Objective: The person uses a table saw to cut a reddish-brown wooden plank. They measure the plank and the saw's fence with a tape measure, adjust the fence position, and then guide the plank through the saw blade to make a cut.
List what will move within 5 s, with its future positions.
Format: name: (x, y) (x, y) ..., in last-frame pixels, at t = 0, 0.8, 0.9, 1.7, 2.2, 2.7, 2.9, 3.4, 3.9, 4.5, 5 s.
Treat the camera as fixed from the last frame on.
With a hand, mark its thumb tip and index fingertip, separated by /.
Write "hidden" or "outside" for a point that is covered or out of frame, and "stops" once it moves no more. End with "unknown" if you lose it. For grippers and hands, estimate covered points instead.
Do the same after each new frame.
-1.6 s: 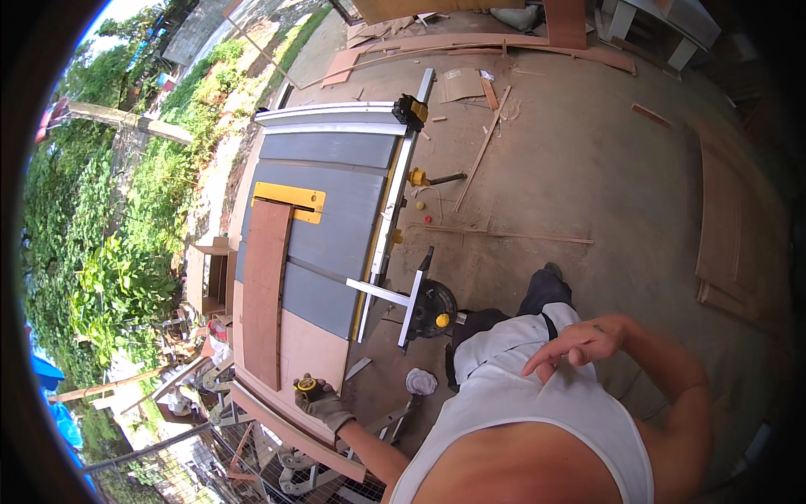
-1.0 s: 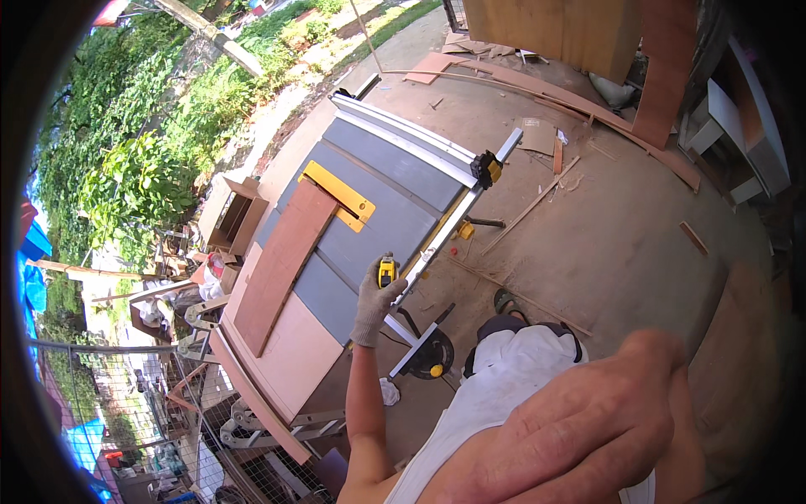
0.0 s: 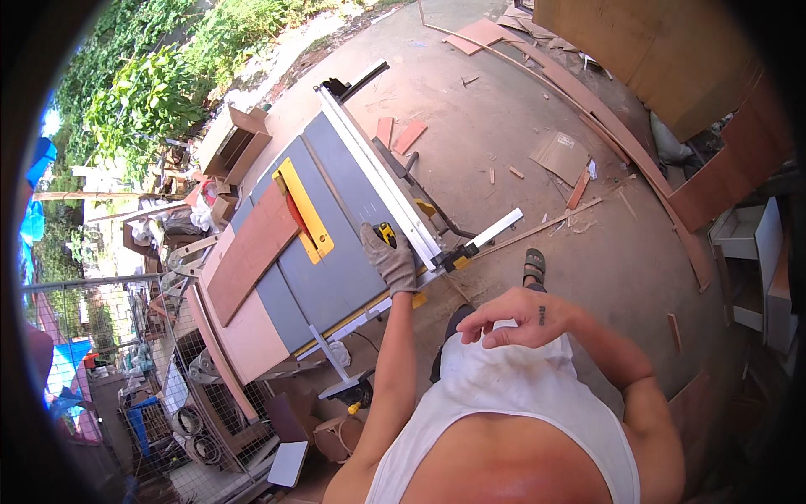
yellow and black tape measure: (384, 234) (384, 248) (385, 250) (383, 222) (389, 312) (407, 399) (422, 420) (350, 418) (280, 393) (262, 355) (268, 327)
left hand: (396, 234)/(363, 226) (398, 244)/(364, 242) (400, 245)/(366, 242) (395, 220)/(369, 219) (397, 330)/(377, 293) (412, 418)/(401, 391) (428, 440)/(423, 414) (361, 422)/(358, 408) (286, 389)/(290, 384) (265, 353)/(268, 352) (270, 325)/(273, 324)
right hand: (484, 342)/(461, 325) (439, 229)/(430, 231) (447, 237)/(435, 241) (403, 196)/(388, 190) (391, 315)/(394, 297) (419, 395)/(420, 386) (430, 415)/(434, 409) (482, 415)/(489, 408) (465, 252)/(464, 257) (396, 309)/(403, 299) (439, 330)/(453, 318)

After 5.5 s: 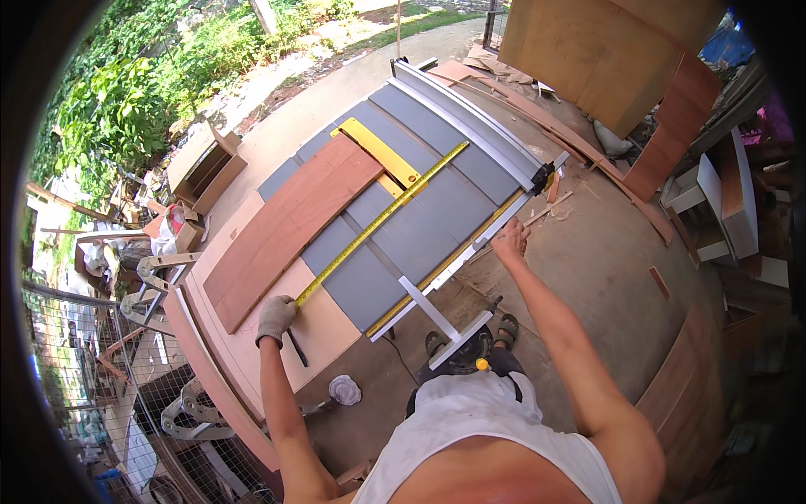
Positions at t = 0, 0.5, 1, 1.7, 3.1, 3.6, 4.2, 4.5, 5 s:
yellow and black tape measure: (288, 307) (291, 302) (296, 300) (295, 297) (327, 267) (354, 243) (313, 267) (321, 258) (317, 261)
aluminium rip fence: (476, 120) (476, 120) (470, 115) (479, 114) (494, 100) (499, 97) (502, 100) (500, 98) (496, 101)
left hand: (293, 304)/(294, 305) (294, 297)/(295, 299) (299, 296)/(299, 298) (299, 293)/(299, 295) (329, 262)/(329, 264) (357, 238)/(356, 241) (319, 266)/(320, 267) (326, 254)/(325, 256) (324, 256)/(321, 257)
right hand: (498, 237)/(514, 221) (501, 232)/(520, 218) (508, 239)/(511, 233) (506, 234)/(513, 231) (515, 229)/(508, 233) (504, 245)/(512, 234) (499, 242)/(507, 232) stops

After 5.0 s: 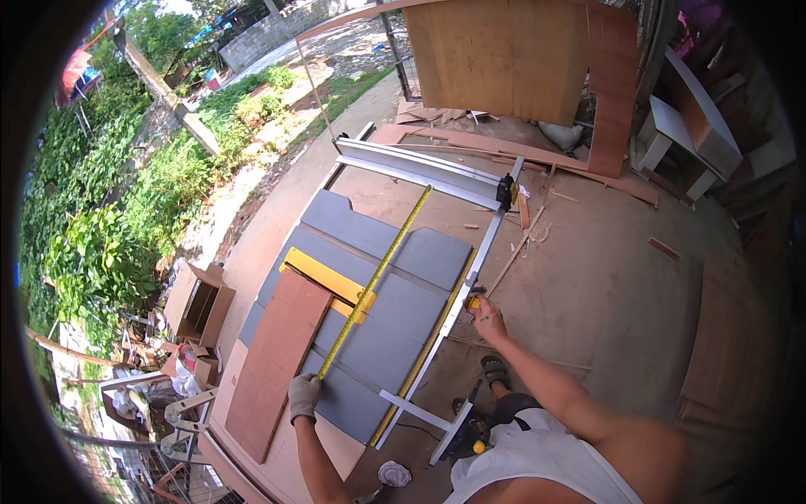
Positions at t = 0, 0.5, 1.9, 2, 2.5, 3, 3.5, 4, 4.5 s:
yellow and black tape measure: (312, 383) (320, 429) (377, 467) (379, 473) (358, 432) (391, 444) (391, 438) (401, 437) (374, 362)
aluminium rip fence: (422, 170) (427, 168) (424, 175) (425, 175) (422, 187) (422, 179) (419, 177) (423, 181) (423, 172)
left hand: (316, 378)/(316, 378) (319, 420)/(322, 421) (373, 463)/(363, 457) (371, 467)/(364, 461) (339, 425)/(346, 424) (375, 443)/(380, 440) (374, 431)/(376, 428) (371, 429)/(375, 425) (377, 353)/(372, 359)
right hand: (473, 309)/(477, 296) (481, 285)/(481, 280) (427, 180)/(426, 180) (424, 184)/(425, 185) (423, 198)/(421, 200) (423, 194)/(423, 198) (423, 189)/(422, 193) (421, 191)/(418, 193) (449, 230)/(444, 233)

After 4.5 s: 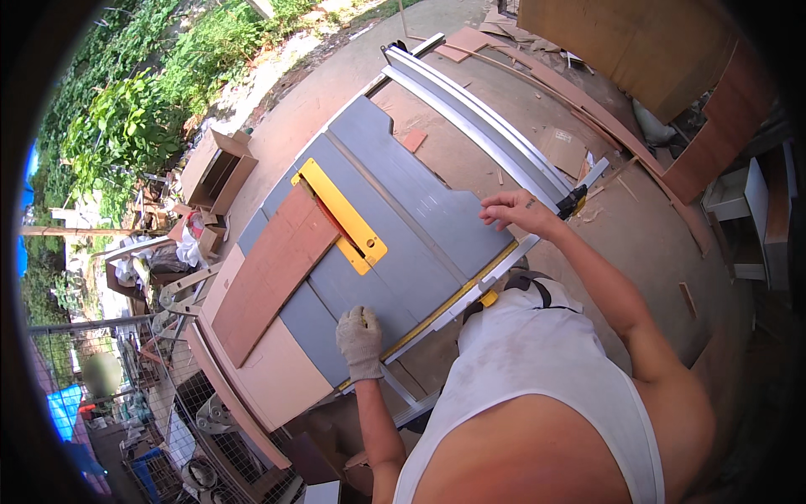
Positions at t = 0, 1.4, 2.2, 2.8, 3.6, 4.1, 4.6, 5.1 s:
left hand: (368, 310)/(362, 312) (457, 117)/(474, 130) (462, 118)/(474, 134) (427, 89)/(438, 100) (421, 86)/(433, 103) (494, 149)/(500, 159) (499, 154)/(503, 170) (502, 151)/(502, 164)
right hand: (487, 209)/(481, 205) (487, 136)/(496, 112) (493, 136)/(497, 105) (501, 139)/(504, 110) (504, 141)/(505, 111) (491, 136)/(498, 112) stops

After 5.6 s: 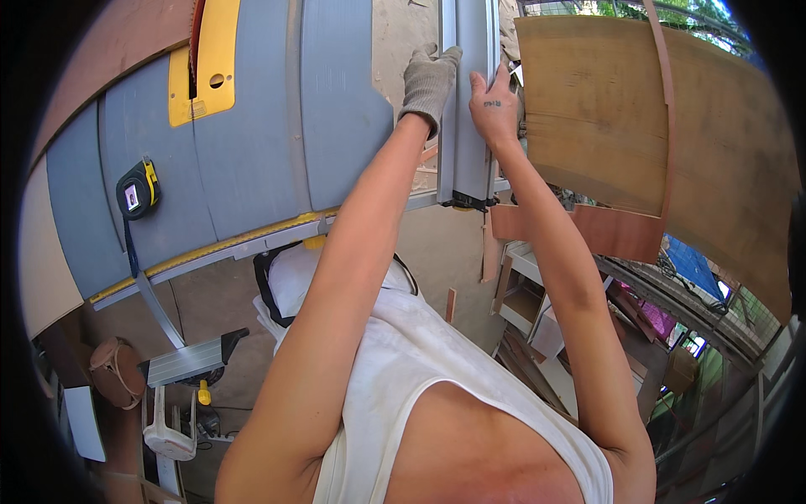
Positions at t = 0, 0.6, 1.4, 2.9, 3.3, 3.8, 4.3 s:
yellow and black tape measure: (137, 190) (137, 190) (137, 190) (137, 190) (137, 190) (137, 190) (192, 174)
aluminium rip fence: (469, 69) (469, 53) (461, 45) (440, 47) (447, 48) (454, 53) (468, 51)
left hand: (458, 56)/(446, 60) (456, 9)/(444, 13) (450, 6)/(447, 11) (421, 12)/(432, 30) (417, 19)/(410, 39) (299, 68)/(273, 35) (221, 189)/(190, 130)
right hand: (475, 75)/(500, 65) (473, 86)/(498, 74) (467, 89)/(492, 77) (450, 70)/(476, 59) (454, 70)/(479, 62) (460, 68)/(481, 58) (399, 105)/(426, 72)

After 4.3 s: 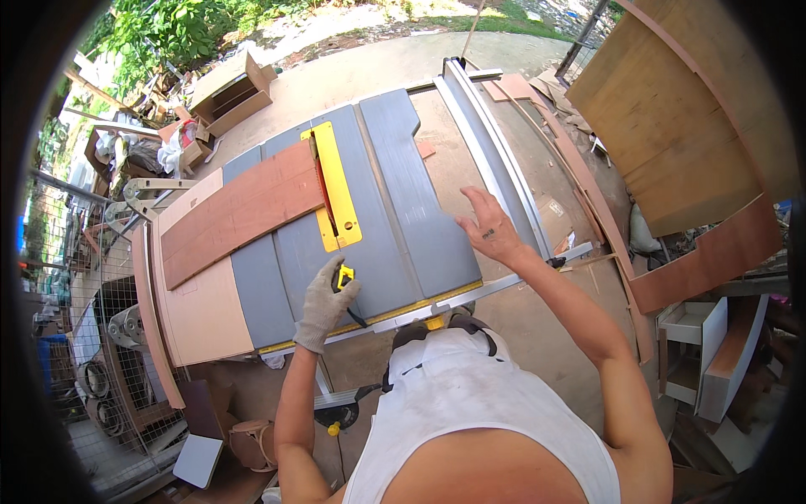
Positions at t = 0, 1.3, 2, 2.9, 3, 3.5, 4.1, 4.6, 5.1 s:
yellow and black tape measure: (343, 278) (260, 274) (280, 243) (288, 247) (282, 249) (282, 251) (292, 246) (276, 270) (282, 259)
aluminium rip fence: (497, 157) (497, 157) (497, 157) (506, 163) (498, 162) (501, 171) (527, 170) (527, 162) (522, 159)
left hand: (362, 289)/(340, 256) (265, 271)/(266, 275) (287, 242)/(290, 242) (292, 243)/(291, 245) (291, 242)/(291, 245) (285, 247)/(285, 251) (298, 243)/(298, 246) (284, 262)/(285, 268) (286, 251)/(286, 256)
right hand: (462, 219)/(469, 190) (450, 217)/(454, 208) (464, 215)/(463, 207) (518, 195)/(529, 165) (518, 193)/(527, 168) (424, 348)/(441, 333) (443, 327)/(434, 325) (447, 322)/(435, 320) (439, 329)/(430, 329)

